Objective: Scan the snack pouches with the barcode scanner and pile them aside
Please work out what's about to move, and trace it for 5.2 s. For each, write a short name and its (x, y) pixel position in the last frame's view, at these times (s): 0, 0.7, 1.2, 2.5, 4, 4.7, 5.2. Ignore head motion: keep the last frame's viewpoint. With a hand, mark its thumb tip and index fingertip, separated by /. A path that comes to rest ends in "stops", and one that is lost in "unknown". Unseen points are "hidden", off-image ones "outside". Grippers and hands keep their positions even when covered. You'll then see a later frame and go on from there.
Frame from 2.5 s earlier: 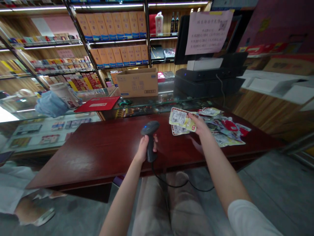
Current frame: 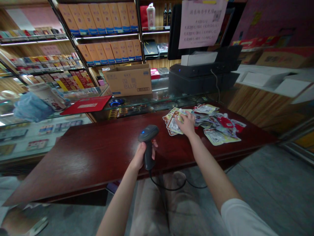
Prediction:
black handheld barcode scanner: (148, 142) (152, 136) (156, 131) (232, 106) (224, 114) (220, 117) (220, 114)
yellow and silver snack pouch: (176, 121) (180, 119) (184, 121) stops
left hand: (143, 142)/(155, 141) (149, 138)/(159, 137) (159, 134)/(157, 131) (174, 122)/(170, 116) unknown
right hand: (176, 119)/(178, 116) (177, 119)/(177, 115) (168, 137)/(166, 132) (224, 111)/(222, 112) (221, 116)/(220, 119) (217, 118)/(216, 121) (216, 118)/(212, 118)

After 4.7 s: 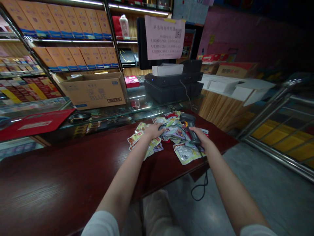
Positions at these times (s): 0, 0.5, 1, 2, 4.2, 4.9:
black handheld barcode scanner: (190, 127) (189, 125) (170, 130) (140, 142) (149, 136) (147, 138)
yellow and silver snack pouch: (150, 144) (150, 144) (142, 148) (99, 132) outside outside
yellow and silver snack pouch: hidden hidden hidden (129, 150) (129, 150) (104, 139)
left hand: (165, 129)/(162, 124) (144, 129)/(142, 126) (142, 148)/(137, 143) (110, 133)/(108, 130) unknown
right hand: (188, 128)/(188, 130) (185, 129)/(183, 129) (165, 137)/(166, 136) (137, 145)/(141, 147) (148, 140)/(144, 140) (145, 142)/(145, 143)

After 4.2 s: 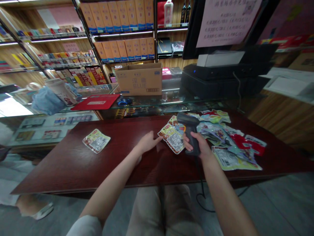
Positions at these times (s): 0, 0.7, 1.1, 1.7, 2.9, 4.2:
black handheld barcode scanner: (190, 129) (187, 131) (181, 133) (182, 133) (186, 131) (210, 139)
yellow and silver snack pouch: (172, 137) (150, 122) (143, 119) (144, 119) (98, 140) (94, 144)
right hand: (190, 133)/(183, 132) (186, 134)/(183, 135) (179, 137)/(179, 138) (179, 137)/(180, 138) (184, 136)/(184, 138) (207, 143)/(201, 139)

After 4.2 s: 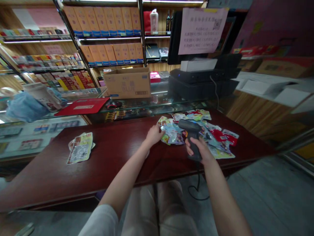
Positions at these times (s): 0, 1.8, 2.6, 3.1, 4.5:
black handheld barcode scanner: (192, 134) (188, 138) (179, 137) stops
light blue spouted pouch: (172, 132) (156, 119) (151, 116) (142, 121) (93, 143)
left hand: (164, 132)/(162, 129) (157, 122)/(150, 115) (154, 123)/(152, 117) (144, 126)/(143, 122) (143, 132)/(141, 128)
right hand: (189, 138)/(185, 136) (185, 142)/(183, 141) (174, 141)/(176, 148) (176, 141)/(176, 144) (178, 141)/(175, 140)

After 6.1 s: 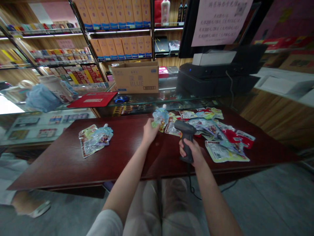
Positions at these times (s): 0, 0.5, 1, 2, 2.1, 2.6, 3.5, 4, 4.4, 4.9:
black handheld barcode scanner: (186, 136) (185, 136) (190, 134) (191, 135) (190, 134) (189, 134) (188, 135) (189, 134) (196, 133) (196, 133)
blue and green spouted pouch: (160, 118) (119, 129) (116, 131) stops
yellow and silver snack pouch: (172, 127) (172, 127) (172, 127) (163, 112) (162, 109) (163, 109) (129, 127) (125, 130) (129, 129) (129, 129)
left hand: (158, 125)/(155, 122) (120, 130)/(116, 130) (142, 128)/(138, 125) (164, 119)/(159, 117) (164, 118)/(158, 115) (164, 118)/(163, 113) (129, 129)/(129, 128) (123, 130)/(119, 127) (168, 126)/(165, 120) (174, 126)/(169, 124)
right hand: (182, 139)/(185, 144) (182, 140)/(184, 145) (187, 138)/(184, 136) (187, 138)/(183, 133) (186, 139)/(182, 134) (185, 138)/(182, 136) (184, 139)/(181, 134) (186, 139)/(182, 134) (192, 137)/(187, 133) (193, 137)/(188, 132)

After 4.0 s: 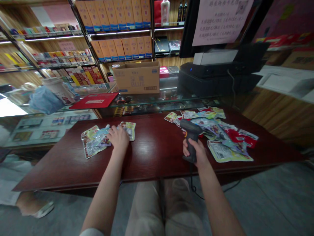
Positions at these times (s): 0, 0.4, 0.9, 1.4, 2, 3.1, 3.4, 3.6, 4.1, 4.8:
black handheld barcode scanner: (191, 134) (198, 133) (198, 133) (197, 133) (209, 141) (192, 135) (191, 134) (187, 137) stops
yellow and silver snack pouch: (172, 118) (172, 118) (171, 120) (166, 122) (170, 114) (158, 114) (155, 117) (156, 117) (156, 117) (134, 121)
left hand: (125, 131)/(121, 128) (170, 126)/(166, 121) (175, 127)/(171, 124) (175, 131)/(167, 124) (165, 115)/(163, 114) (161, 115)/(162, 109) (160, 114)/(166, 110) (157, 113)/(168, 111) (160, 114)/(169, 113) (134, 116)/(131, 120)
right hand: (188, 139)/(184, 134) (194, 137)/(189, 133) (195, 137)/(190, 132) (194, 137)/(190, 132) (203, 145)/(199, 139) (189, 139)/(184, 134) (188, 139)/(183, 134) (184, 141)/(180, 137) (183, 141)/(181, 141) (184, 141)/(179, 136)

